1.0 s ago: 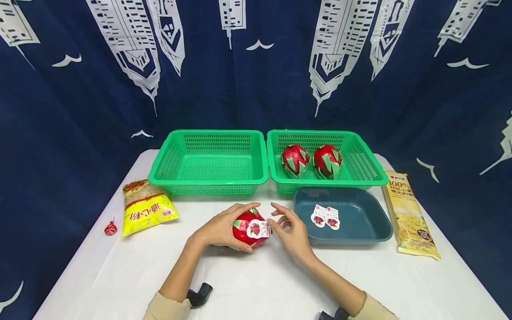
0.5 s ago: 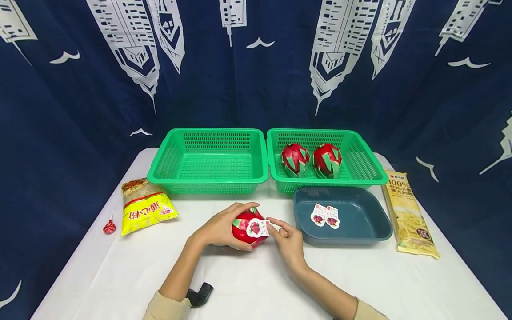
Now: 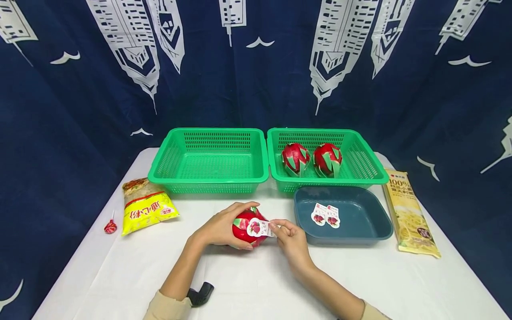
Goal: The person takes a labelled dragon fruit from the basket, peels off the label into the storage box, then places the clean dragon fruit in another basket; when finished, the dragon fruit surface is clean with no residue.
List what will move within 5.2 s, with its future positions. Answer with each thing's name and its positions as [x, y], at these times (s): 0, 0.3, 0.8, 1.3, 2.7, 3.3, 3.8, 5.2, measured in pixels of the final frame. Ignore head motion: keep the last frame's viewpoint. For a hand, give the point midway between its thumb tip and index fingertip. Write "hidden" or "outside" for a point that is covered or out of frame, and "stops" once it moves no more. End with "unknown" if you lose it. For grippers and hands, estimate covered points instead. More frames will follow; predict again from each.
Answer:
red dragon fruit: [249, 228] [250, 226] [250, 226] [251, 226] [253, 227] [315, 163] [335, 158] [329, 163]
white and red fruit label: [260, 228] [284, 218] [346, 216] stops
left hand: [261, 226] [260, 224] [260, 224] [259, 224] [262, 225] [322, 162] [347, 152] [337, 161]
right hand: [275, 224] [305, 212] [355, 206] [346, 207] [349, 202] [377, 160] [376, 170] [376, 170]

